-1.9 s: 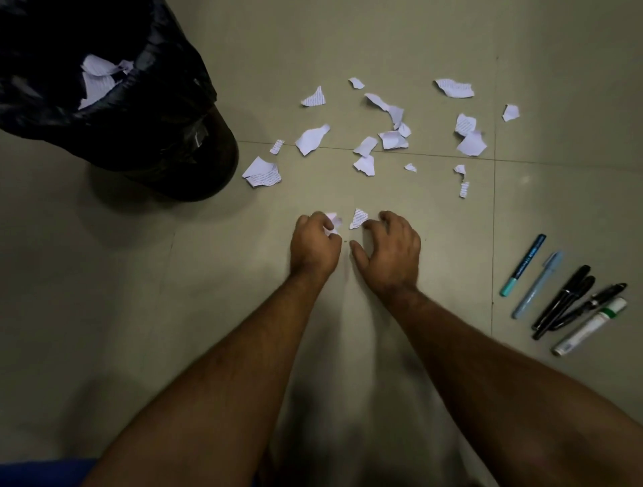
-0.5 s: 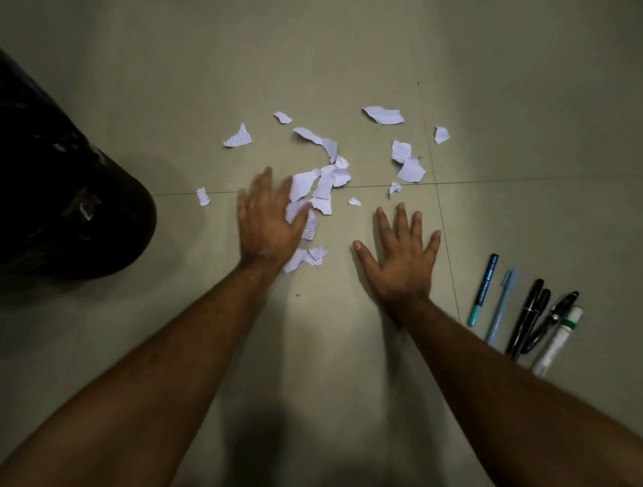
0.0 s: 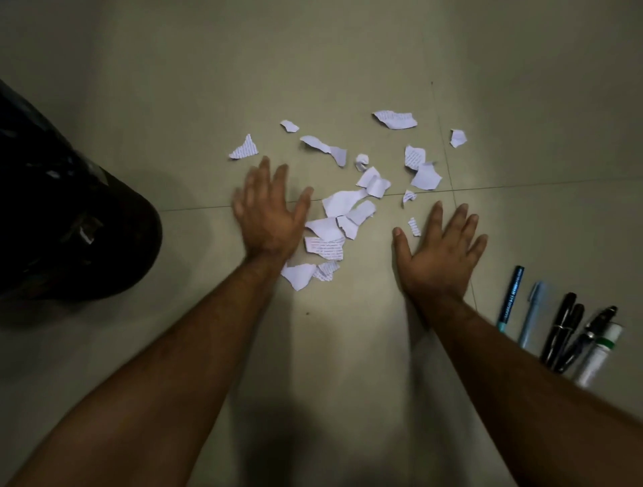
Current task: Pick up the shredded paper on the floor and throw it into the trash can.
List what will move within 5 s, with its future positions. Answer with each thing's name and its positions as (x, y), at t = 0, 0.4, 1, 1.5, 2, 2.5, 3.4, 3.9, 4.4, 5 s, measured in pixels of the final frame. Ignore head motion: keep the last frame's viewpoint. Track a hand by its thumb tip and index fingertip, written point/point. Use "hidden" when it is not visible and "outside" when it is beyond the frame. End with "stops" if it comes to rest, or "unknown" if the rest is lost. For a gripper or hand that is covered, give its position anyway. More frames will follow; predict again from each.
torn white paper scraps: (344, 209) (346, 206) (406, 213) (407, 219) (356, 223) (356, 223) (391, 233) (341, 267) (329, 268) (341, 275)
left hand: (307, 190)/(279, 169) (329, 152)/(300, 140) (424, 167)/(414, 137) (467, 165)/(469, 143) (333, 149)/(318, 133) (335, 136)/(321, 110) (392, 192)/(391, 166) (335, 217)/(326, 195) (313, 283)/(285, 249) (335, 295)/(337, 262)
right hand: (404, 232)/(444, 210) (403, 231)/(443, 207) (402, 231)/(442, 208) (399, 228)/(445, 205) (380, 240)/(433, 207) (376, 241)/(431, 205) (377, 242)/(438, 207) (342, 282)/(376, 227) (332, 320)/(358, 240) (348, 295)/(348, 271)

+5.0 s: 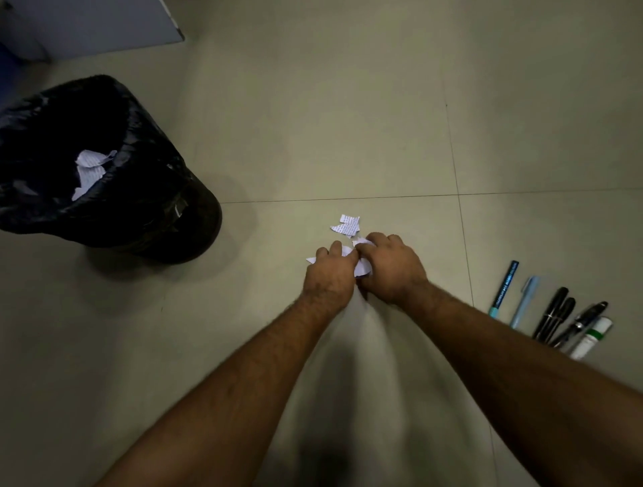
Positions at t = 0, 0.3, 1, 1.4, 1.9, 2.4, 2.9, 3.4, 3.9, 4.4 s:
torn white paper scraps: (357, 261) (355, 266) (219, 125) (32, 120) (89, 176) stops
left hand: (350, 274)/(353, 249) (341, 287)/(337, 270) (210, 154)/(192, 138) (36, 132)/(46, 139) (60, 128)/(68, 117) (305, 243)/(305, 222) (344, 273)/(335, 260) (340, 259)/(337, 223) (339, 268)/(346, 237) (342, 262)/(343, 264)
right hand: (359, 272)/(361, 255) (362, 266)/(364, 274) (219, 134)/(218, 142) (4, 106)/(42, 127) (74, 92)/(74, 78) (332, 230)/(331, 218) (358, 286)/(362, 280) (348, 251)/(353, 225) (348, 287)/(356, 238) (361, 263)/(358, 264)

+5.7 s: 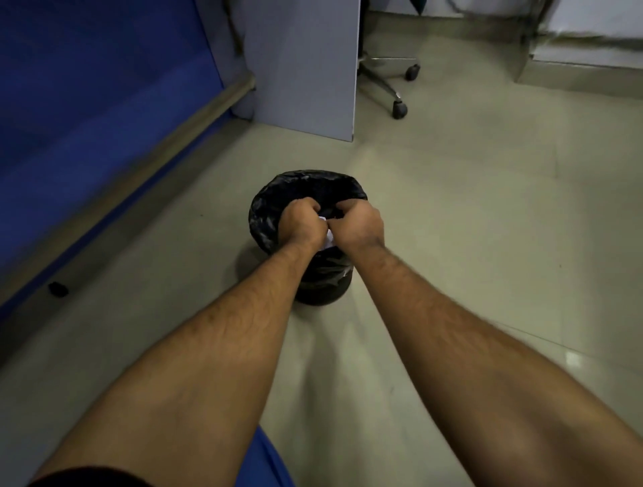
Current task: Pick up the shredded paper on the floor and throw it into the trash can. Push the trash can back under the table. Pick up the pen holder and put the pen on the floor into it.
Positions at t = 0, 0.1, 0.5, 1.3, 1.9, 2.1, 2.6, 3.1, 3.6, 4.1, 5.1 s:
trash can with black liner: (309, 231) (309, 231) (309, 231) (309, 231) (308, 233) (298, 232) (241, 234) (248, 242) stops
left hand: (317, 214)/(318, 210) (332, 215)/(336, 211) (440, 314)/(443, 306) (431, 352)/(416, 334) (291, 239)/(294, 257) (277, 246)/(285, 256) (217, 244)/(237, 267) (234, 157)/(253, 156) unknown
right hand: (335, 219)/(335, 211) (351, 216)/(347, 203) (461, 316)/(453, 310) (440, 366)/(446, 356) (336, 229)/(356, 223) (321, 232)/(336, 223) (263, 235)/(272, 221) (278, 129)/(274, 132) unknown

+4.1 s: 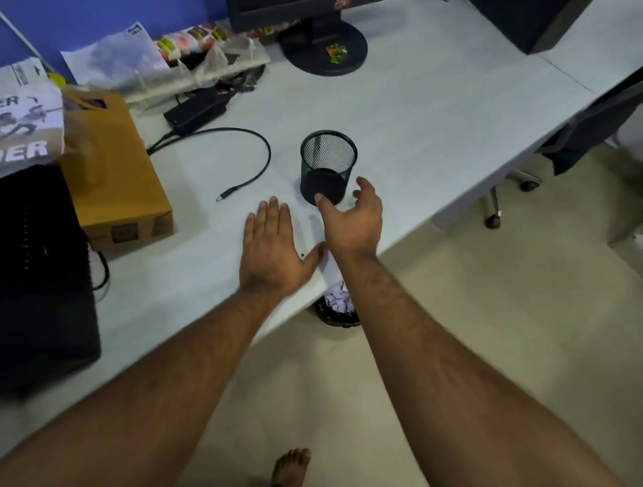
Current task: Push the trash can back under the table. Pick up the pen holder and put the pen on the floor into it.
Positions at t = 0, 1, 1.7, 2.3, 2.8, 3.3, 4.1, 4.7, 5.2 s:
black mesh pen holder: (327, 168) (518, 395) outside outside outside outside outside outside outside
left hand: (319, 241)/(279, 207) (420, 373)/(416, 353) outside outside outside outside outside outside outside
right hand: (318, 194)/(357, 179) (487, 402)/(539, 386) outside outside outside outside outside outside outside

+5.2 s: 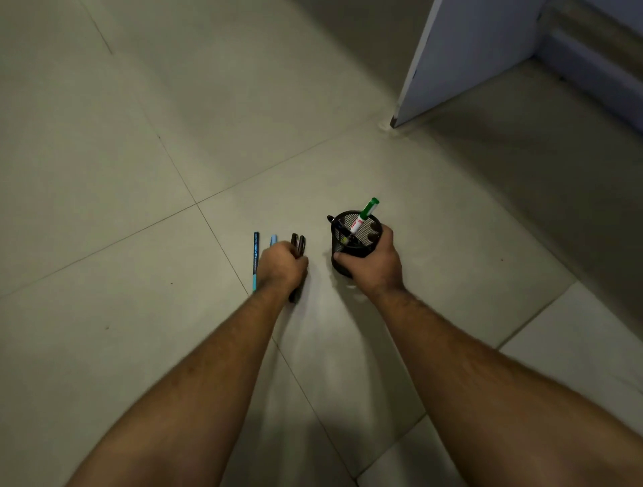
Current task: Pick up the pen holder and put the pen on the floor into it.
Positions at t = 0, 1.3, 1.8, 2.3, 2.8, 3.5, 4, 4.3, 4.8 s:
black mesh pen holder: (355, 242) (359, 237) (356, 239) (354, 234) (335, 240) (341, 235) (338, 235) (323, 237) (343, 231)
white marker with green cap: (363, 217) (368, 212) (360, 215) (351, 206) (334, 208) (344, 203) (342, 202) (324, 202) (344, 199)
glossy thick black pen: (341, 228) (343, 224) (336, 228) (334, 217) (317, 225) (325, 218) (320, 214) (305, 215) (324, 211)
slim black pen: (300, 250) (348, 223) (341, 228) (337, 218) (321, 223) (322, 217) (324, 213) (308, 214) hidden
slim black pen: (293, 243) (299, 253) (296, 224) (338, 222) (324, 218) (329, 209) (333, 210) (316, 211) (329, 207)
light blue pen: (274, 240) (274, 240) (274, 240) (274, 240) (275, 246) (306, 198) (323, 230) (308, 230) (330, 228)
dark blue pen with teal cap: (255, 260) (255, 260) (255, 260) (255, 260) (255, 260) (255, 260) (255, 260) (253, 256) (316, 205)
left hand: (303, 256)/(299, 257) (297, 256)/(291, 255) (293, 218)/(291, 221) (332, 228)/(333, 218) (267, 259)/(267, 254) (305, 197)/(295, 187) (264, 256)/(251, 250) (256, 272)/(247, 275) (308, 216)/(310, 208)
right hand: (334, 256)/(368, 227) (339, 247)/(376, 225) (336, 253)/(370, 227) (332, 244)/(368, 222) (315, 252)/(348, 225) (319, 243)/(356, 223) (317, 246)/(353, 222) (304, 246)/(337, 221) (321, 240)/(358, 218)

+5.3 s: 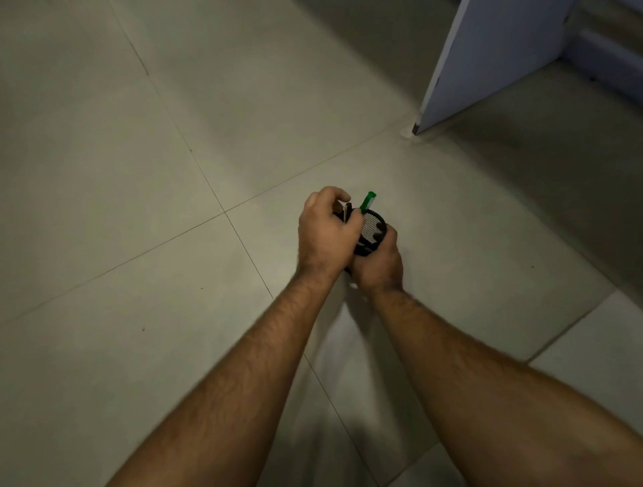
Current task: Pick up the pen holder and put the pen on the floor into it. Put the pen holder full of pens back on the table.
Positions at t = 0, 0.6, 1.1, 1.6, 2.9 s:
black mesh pen holder: (367, 236) (304, 95) hidden hidden hidden
white marker with green cap: (367, 204) (301, 26) hidden hidden hidden
glossy thick black pen: (321, 172) (253, 59) hidden hidden hidden
slim black pen: (348, 211) (274, 51) hidden hidden hidden
left hand: (357, 210)/(352, 200) (197, 79)/(206, 73) unknown
right hand: (337, 249)/(374, 226) (262, 127)/(326, 81) unknown

